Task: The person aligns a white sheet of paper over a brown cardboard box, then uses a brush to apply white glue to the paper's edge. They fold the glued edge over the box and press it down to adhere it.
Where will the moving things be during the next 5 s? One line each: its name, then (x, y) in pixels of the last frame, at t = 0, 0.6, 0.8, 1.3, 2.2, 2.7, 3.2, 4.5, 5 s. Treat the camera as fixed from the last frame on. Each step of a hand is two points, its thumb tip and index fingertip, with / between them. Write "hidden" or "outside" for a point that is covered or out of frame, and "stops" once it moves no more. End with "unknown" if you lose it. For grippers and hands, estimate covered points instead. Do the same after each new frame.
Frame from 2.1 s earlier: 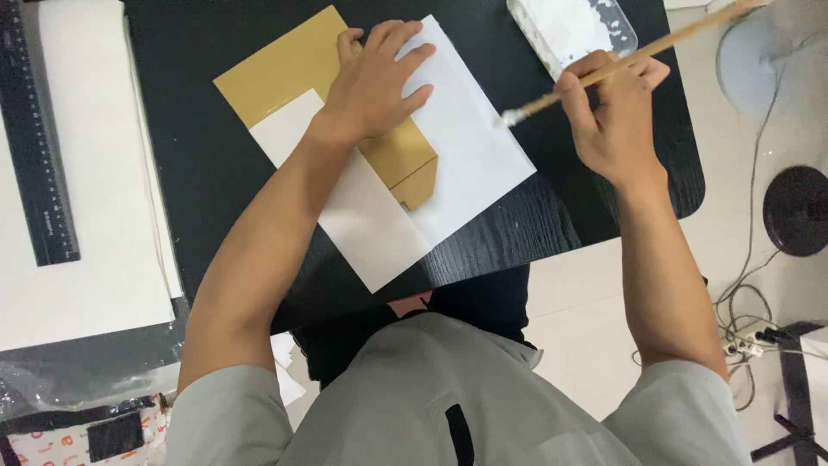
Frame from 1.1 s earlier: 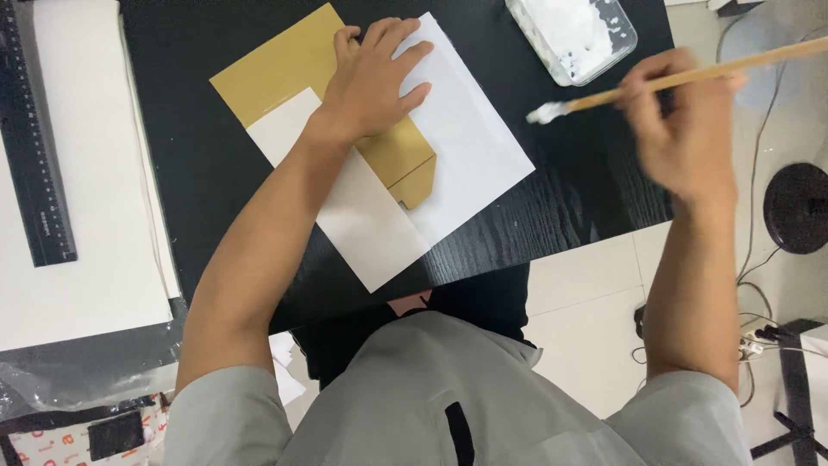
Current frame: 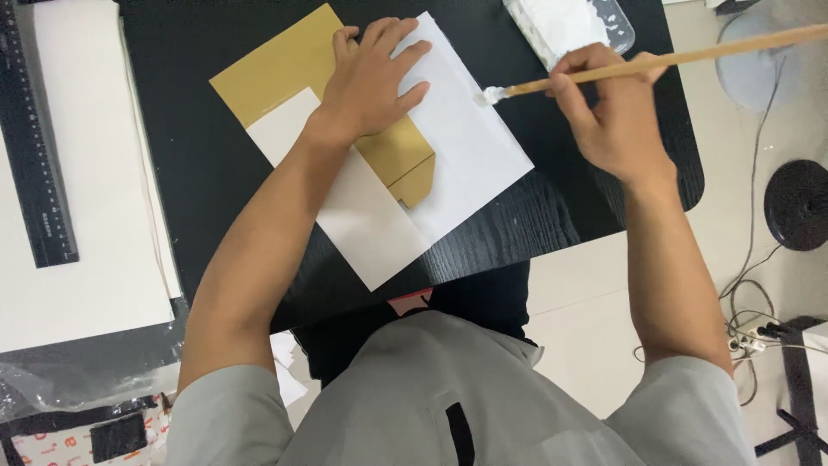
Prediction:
wooden glue brush: (653, 62) (664, 69) (629, 87) (721, 22) (674, 96) (670, 91) (660, 79) (645, 86) (641, 84)
right hand: (554, 76)/(556, 80) (571, 90)/(570, 104) (574, 115)/(576, 136) (665, 29)/(661, 41) (595, 109)/(597, 118) (590, 109)/(591, 118) (577, 99)/(577, 110) (580, 114)/(582, 127) (570, 116)/(572, 133)

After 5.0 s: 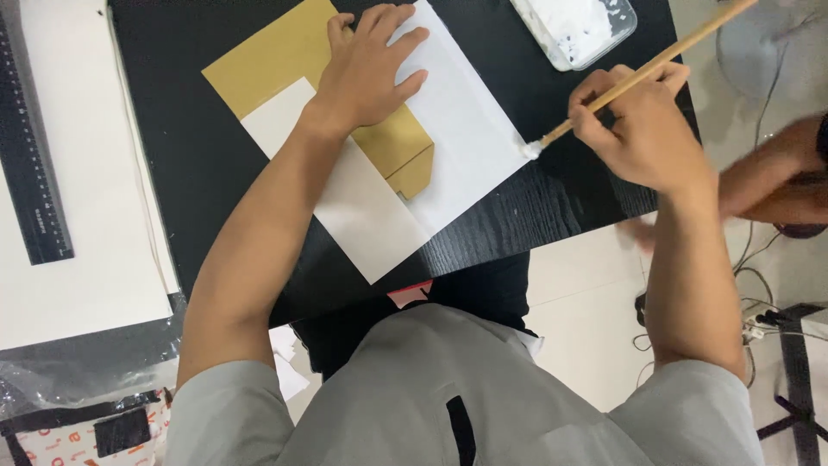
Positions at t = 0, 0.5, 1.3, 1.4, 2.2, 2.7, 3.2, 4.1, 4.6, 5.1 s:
white paper sheet: (437, 159) (436, 161) (424, 199) (424, 199) (424, 199) (424, 199) (424, 199) (426, 199) (434, 190) (434, 187)
flat brown cardboard box: (316, 78) (317, 77) (335, 101) stops
right hand: (572, 105)/(574, 123) outside (622, 61)/(632, 45) (620, 72)/(625, 61) (618, 144)/(616, 134) (609, 157)/(605, 150) (596, 165)/(591, 161) (539, 182)/(537, 128) (495, 43)/(497, 72) (489, 34)/(491, 55)

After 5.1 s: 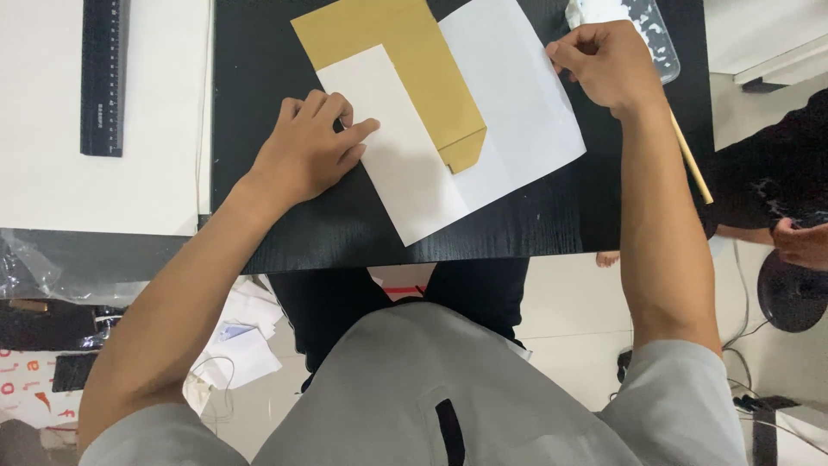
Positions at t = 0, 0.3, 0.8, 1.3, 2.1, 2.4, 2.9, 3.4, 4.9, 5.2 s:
white paper sheet: (472, 172) (475, 171) (490, 170) (443, 133) (435, 133) (434, 134) (441, 128) (440, 125) (425, 148) (420, 148)
flat brown cardboard box: (404, 67) (404, 67) (404, 67) (404, 67) (404, 67) (404, 67) (404, 67) (378, 19) (401, 37) (392, 21)
left hand: (354, 140)/(371, 123) (357, 140)/(373, 124) (397, 160)/(394, 126) (408, 165)/(413, 127) (410, 163)/(419, 129) (410, 163)/(419, 129) (411, 163)/(416, 128) (420, 116)/(428, 79) (397, 128)/(421, 104) (403, 123)/(414, 99)
right hand: (552, 46)/(549, 65) (548, 48)/(550, 61) (523, 50)/(525, 60) (460, 94)/(467, 106) (459, 103)/(464, 131) (459, 104)/(460, 129) (433, 122)/(436, 126) (451, 119)/(442, 109) (500, 140)/(488, 123) (442, 96)/(427, 86)

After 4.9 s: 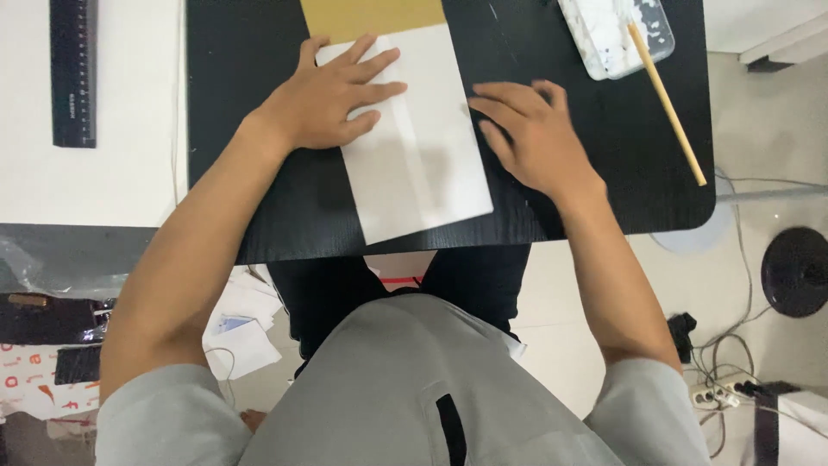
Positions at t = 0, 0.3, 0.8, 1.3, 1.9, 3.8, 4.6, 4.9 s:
flat brown cardboard box: (375, 16) outside outside (360, 11) (364, 28) hidden hidden hidden
left hand: (378, 112)/(403, 88) (382, 107)/(394, 82) (382, 81)/(378, 49) (391, 209)/(414, 153) (380, 165)/(391, 158) (383, 219)/(417, 227) (407, 232)/(418, 226) (404, 234)/(418, 228)
right hand: (482, 123)/(470, 105) (423, 79)/(407, 68) (407, 76)/(403, 63) (408, 76)/(403, 61) (415, 80)/(405, 64) unknown

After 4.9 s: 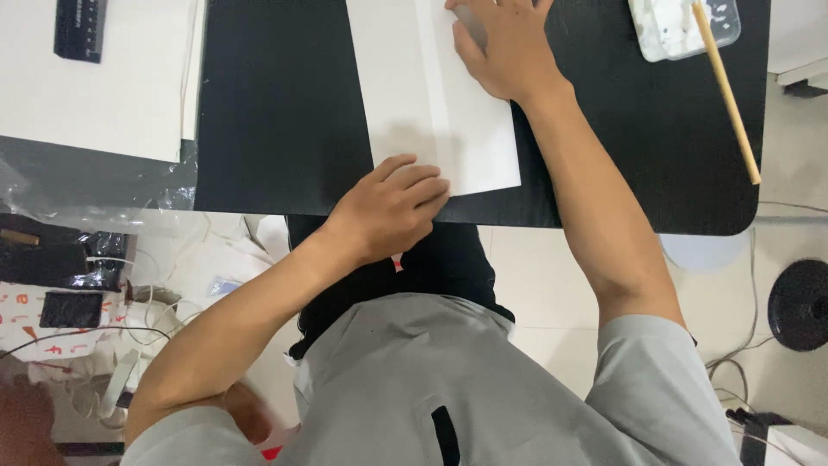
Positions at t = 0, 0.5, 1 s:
left hand: (427, 202)/(443, 196) (420, 211)/(445, 197) (422, 83)/(430, 46)
right hand: (460, 23)/(451, 6) (434, 43)/(440, 4) (461, 19)/(436, 8)

